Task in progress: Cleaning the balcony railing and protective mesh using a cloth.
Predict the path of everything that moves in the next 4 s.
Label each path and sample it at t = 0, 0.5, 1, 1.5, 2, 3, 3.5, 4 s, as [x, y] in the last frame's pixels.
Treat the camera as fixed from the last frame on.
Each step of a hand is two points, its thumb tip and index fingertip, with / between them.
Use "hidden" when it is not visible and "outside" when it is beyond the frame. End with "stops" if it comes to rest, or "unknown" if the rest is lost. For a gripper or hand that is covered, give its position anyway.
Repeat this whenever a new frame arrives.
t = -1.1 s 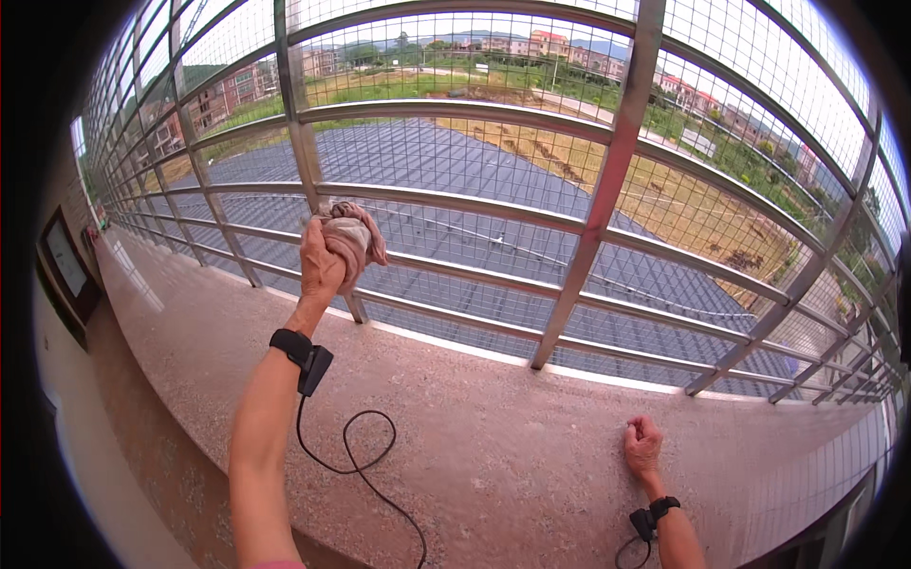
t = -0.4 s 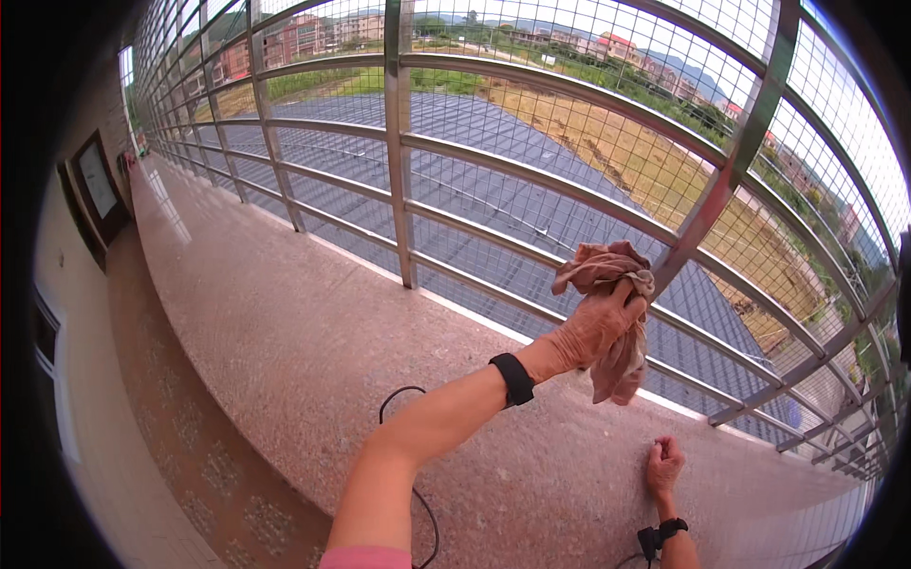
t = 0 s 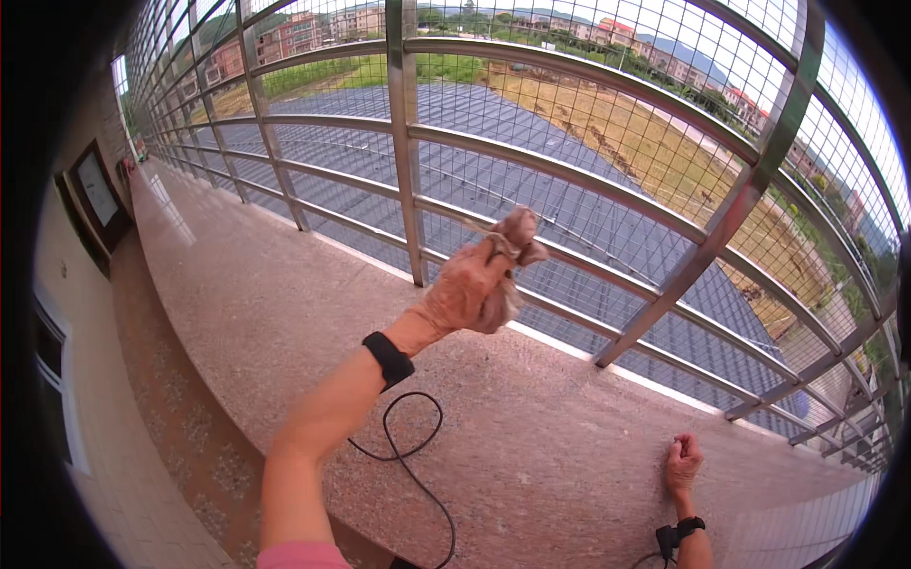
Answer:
pinkish-brown cleaning cloth: [510, 260] [434, 256] [615, 339] [430, 250] [516, 291] [453, 297] [434, 286] [423, 255]
left hand: [497, 276]/[506, 252] [416, 241]/[420, 233] [608, 316]/[606, 308] [396, 223]/[413, 219] [512, 270]/[511, 257] [437, 286]/[440, 274] [430, 282]/[433, 267] [438, 270]/[444, 247]

